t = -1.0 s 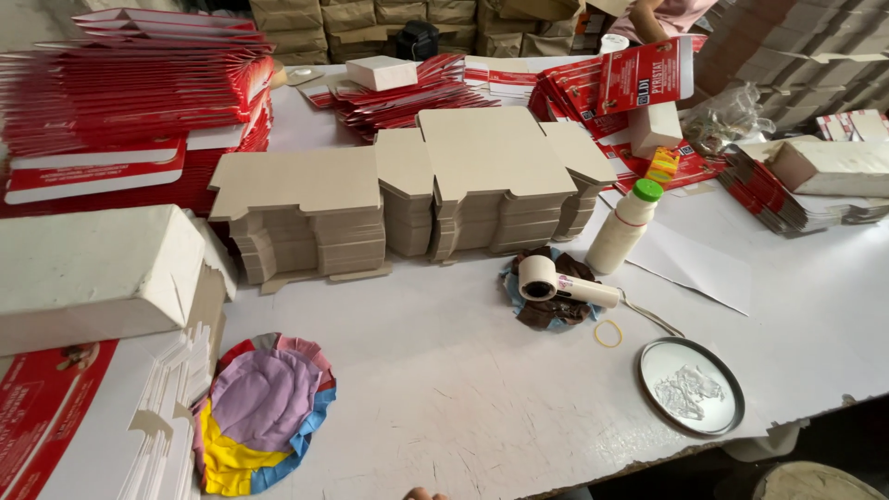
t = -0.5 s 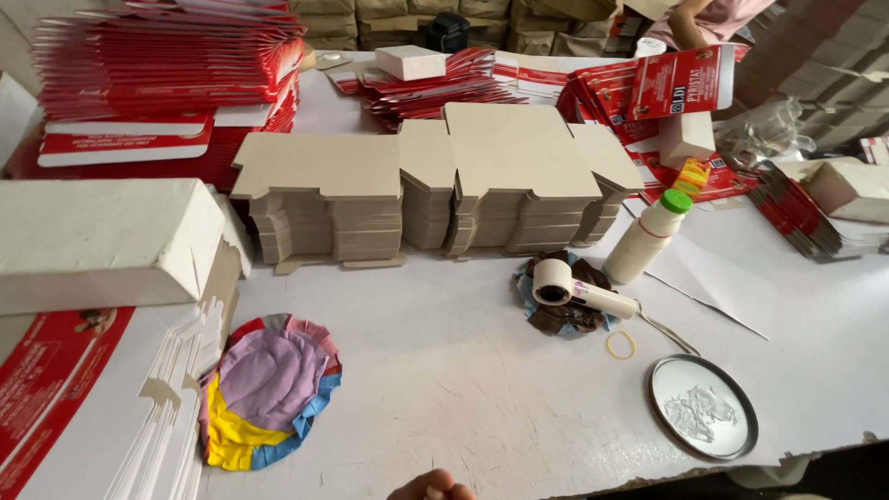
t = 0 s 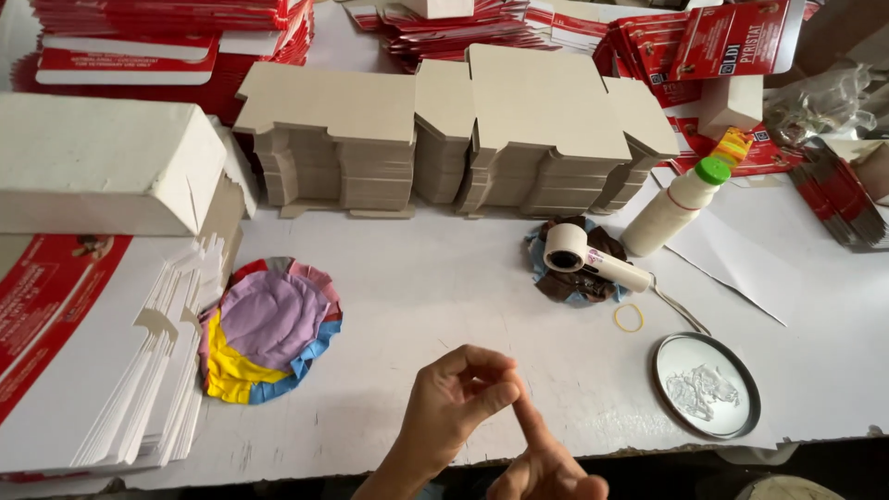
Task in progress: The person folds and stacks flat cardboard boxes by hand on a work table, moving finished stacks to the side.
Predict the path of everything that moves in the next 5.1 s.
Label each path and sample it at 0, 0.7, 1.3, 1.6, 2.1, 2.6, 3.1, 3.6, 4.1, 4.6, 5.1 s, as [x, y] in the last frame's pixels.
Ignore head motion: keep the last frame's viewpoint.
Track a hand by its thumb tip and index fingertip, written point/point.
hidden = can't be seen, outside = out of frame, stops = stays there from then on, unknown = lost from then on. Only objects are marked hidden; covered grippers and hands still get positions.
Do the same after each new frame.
left hand: [512, 389]/[512, 370] [512, 390]/[513, 374] [482, 401]/[494, 380] [477, 393]/[482, 383] [450, 383]/[444, 379] [450, 389]/[443, 381] [444, 392]/[438, 384] [443, 385]/[436, 379] [451, 395]/[444, 386] [444, 396]/[436, 389] [439, 399]/[430, 389]
right hand: [606, 471]/[507, 377] [596, 472]/[515, 382] outside/[501, 391] outside/[489, 390] [520, 489]/[477, 380] [465, 496]/[473, 376] outside/[466, 376] [499, 458]/[472, 377] [482, 483]/[465, 390] [491, 474]/[459, 396] [527, 440]/[470, 393]

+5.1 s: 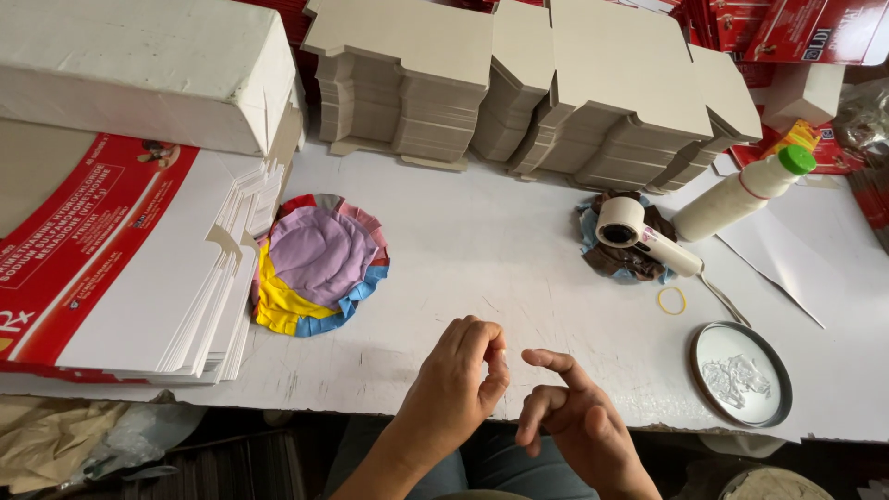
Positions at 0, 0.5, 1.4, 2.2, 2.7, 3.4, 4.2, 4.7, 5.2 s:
left hand: [503, 357]/[497, 347] [519, 360]/[514, 352] [516, 369]/[510, 359] [577, 477]/[557, 474] [534, 495]/[549, 437] [476, 419]/[475, 384] [490, 412]/[487, 386] [470, 383]/[473, 378] [429, 377]/[431, 372]
right hand: [600, 410]/[525, 357] [580, 422]/[523, 362] [593, 403]/[539, 364] [634, 389]/[627, 407] [592, 363]/[590, 380] [585, 350]/[582, 360] [586, 351]/[583, 348] [579, 372]/[581, 371] [589, 377]/[591, 394]

